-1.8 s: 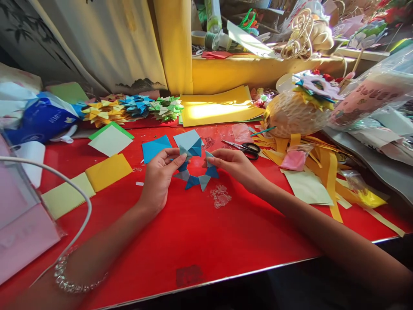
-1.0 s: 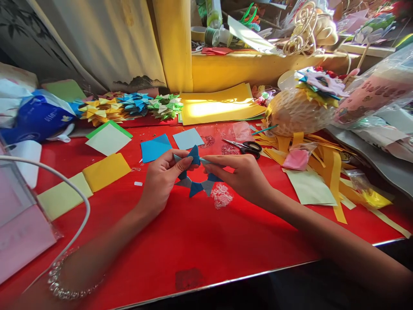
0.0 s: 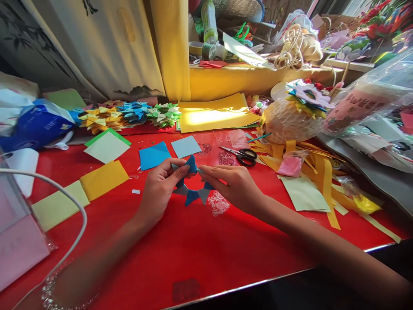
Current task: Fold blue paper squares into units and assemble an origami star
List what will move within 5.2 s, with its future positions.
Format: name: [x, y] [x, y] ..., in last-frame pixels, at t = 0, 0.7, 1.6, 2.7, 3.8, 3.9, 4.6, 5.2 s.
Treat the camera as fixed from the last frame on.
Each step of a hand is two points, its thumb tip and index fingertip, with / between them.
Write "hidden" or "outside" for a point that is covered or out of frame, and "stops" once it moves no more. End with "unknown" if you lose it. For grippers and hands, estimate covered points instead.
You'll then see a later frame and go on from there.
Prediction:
blue origami star ring: [194, 181] [196, 182] [200, 184] [203, 185] [202, 190] [202, 190] [201, 192] [181, 166]
left hand: [189, 167]/[188, 166] [189, 166]/[191, 168] [192, 168]/[193, 169] [196, 170]/[196, 171] [196, 171]/[198, 175] [196, 171]/[197, 174] [198, 174]/[196, 178] [170, 146]/[171, 151]
right hand: [206, 176]/[196, 172] [206, 174]/[200, 167] [208, 174]/[204, 176] [208, 172]/[205, 170] [205, 173]/[200, 176] [204, 173]/[200, 175] [203, 175]/[200, 179] [213, 159]/[206, 160]

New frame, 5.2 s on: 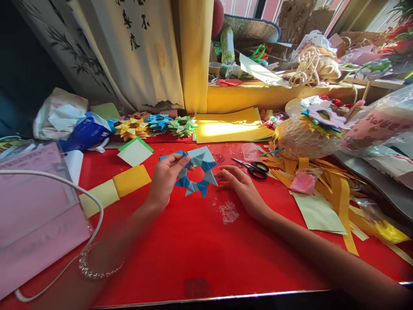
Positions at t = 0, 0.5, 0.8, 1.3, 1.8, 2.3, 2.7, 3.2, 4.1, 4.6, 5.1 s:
blue origami star ring: [196, 173] [153, 117] [157, 120] stops
pale green paper squares: [135, 153] [135, 153] [135, 153] [132, 154] [159, 164] [200, 180] [205, 185] [208, 187] [212, 200] [194, 175] [211, 198]
dark green paper squares: [136, 142] [136, 142] [136, 142] [136, 146] [171, 158] [222, 176] [223, 166] [223, 174] [213, 171] [229, 162] [216, 166]
left hand: [191, 157]/[190, 161] [146, 90]/[143, 87] [82, 32]/[86, 38] [122, 147]/[118, 142] unknown
right hand: [226, 171]/[220, 170] [225, 168]/[217, 172] [221, 173]/[217, 177] [218, 181]/[214, 182] [217, 184]/[213, 173] [221, 178]/[220, 184] [229, 171]/[228, 173] [221, 179]/[214, 178] [219, 183]/[211, 178] [235, 167]/[229, 158] [225, 174]/[219, 167]

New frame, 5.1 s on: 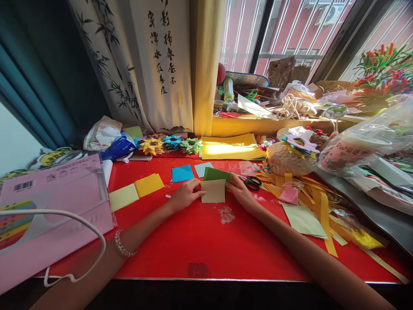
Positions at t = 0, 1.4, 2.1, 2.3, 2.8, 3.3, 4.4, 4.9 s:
pale green paper squares: [213, 191] [160, 162] stops
dark green paper squares: [217, 176] [216, 181] [216, 184] [215, 184] [216, 183] [191, 157] [139, 168] [139, 168]
light blue paper squares: [202, 169] [202, 169] [202, 169] [202, 169] [202, 169] [202, 169] [202, 169] [210, 169]
left hand: [205, 191]/[204, 192] [153, 166]/[155, 162] [160, 165]/[164, 166] [179, 167]/[180, 164] [209, 186]/[209, 171] [183, 159]/[186, 148] [203, 176]/[204, 169] [204, 170]/[200, 174]

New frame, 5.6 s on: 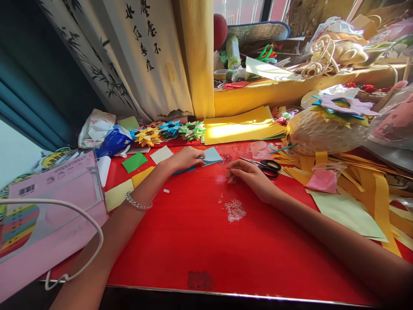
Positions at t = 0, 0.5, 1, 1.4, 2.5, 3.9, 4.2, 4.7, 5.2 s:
left hand: [206, 162]/[205, 162] [202, 161]/[205, 162] [205, 164]/[205, 162] [205, 163]/[205, 162] [205, 160]/[204, 162] [208, 161]/[204, 157] [211, 162]/[211, 155] [208, 159]/[209, 157] [201, 156]/[215, 148]
right hand: [232, 169]/[229, 169] [230, 171]/[228, 171] [230, 171]/[228, 171] [230, 171]/[227, 171] [229, 172]/[227, 172] [217, 154]/[217, 157] [215, 156]/[215, 160] [211, 153]/[217, 161] [215, 155]/[216, 161]

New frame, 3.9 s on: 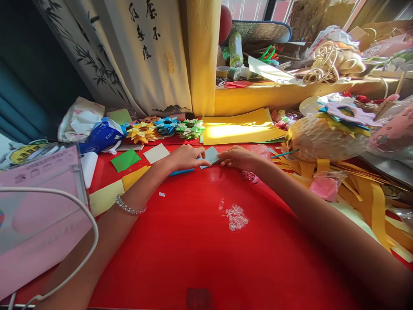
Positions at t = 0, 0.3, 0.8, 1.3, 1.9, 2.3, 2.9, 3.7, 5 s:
light blue paper squares: [210, 156] [211, 157] [210, 157] [209, 158] [209, 156] [211, 156] [213, 157] [217, 160] [216, 197]
left hand: [208, 163]/[204, 159] [212, 164]/[211, 156] [208, 161]/[209, 159] [201, 157]/[216, 149] [206, 159]/[211, 152] [210, 161]/[208, 159] [210, 166]/[205, 162] [208, 168]/[208, 169] [184, 167]/[187, 160]
right hand: [218, 156]/[217, 159] [216, 158]/[216, 163] [211, 154]/[218, 164] [216, 158]/[217, 163] [213, 154]/[217, 163] [216, 153]/[220, 160] [218, 155]/[223, 160] [216, 154]/[217, 157] [200, 173]/[187, 160]

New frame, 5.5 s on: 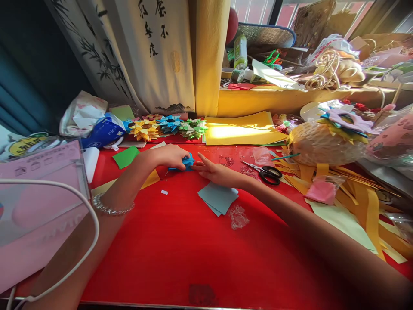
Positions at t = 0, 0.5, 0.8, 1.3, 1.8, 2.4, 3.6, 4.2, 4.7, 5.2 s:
light blue paper squares: [218, 197] [218, 197] [218, 197] [218, 197] [218, 197] [231, 161] hidden hidden hidden hidden
dark blue paper squares: [183, 163] [183, 164] [184, 164] [201, 148] [225, 195] [227, 173] [226, 176] [224, 175] [223, 177] [218, 188]
left hand: [184, 168]/[183, 165] [181, 168]/[184, 165] [185, 170]/[187, 164] [191, 154]/[195, 154] [217, 194]/[208, 179] [216, 175]/[214, 161] [218, 183]/[215, 153] [213, 182]/[222, 160] [215, 183]/[218, 156] [126, 179]/[123, 176]
right hand: [201, 174]/[196, 150] [204, 166]/[203, 146] [205, 165]/[201, 149] [213, 146]/[206, 152] [227, 180]/[222, 174] [231, 178]/[226, 170] [229, 177]/[239, 149] [232, 176]/[236, 154] [233, 179]/[228, 175] [226, 189]/[218, 180]

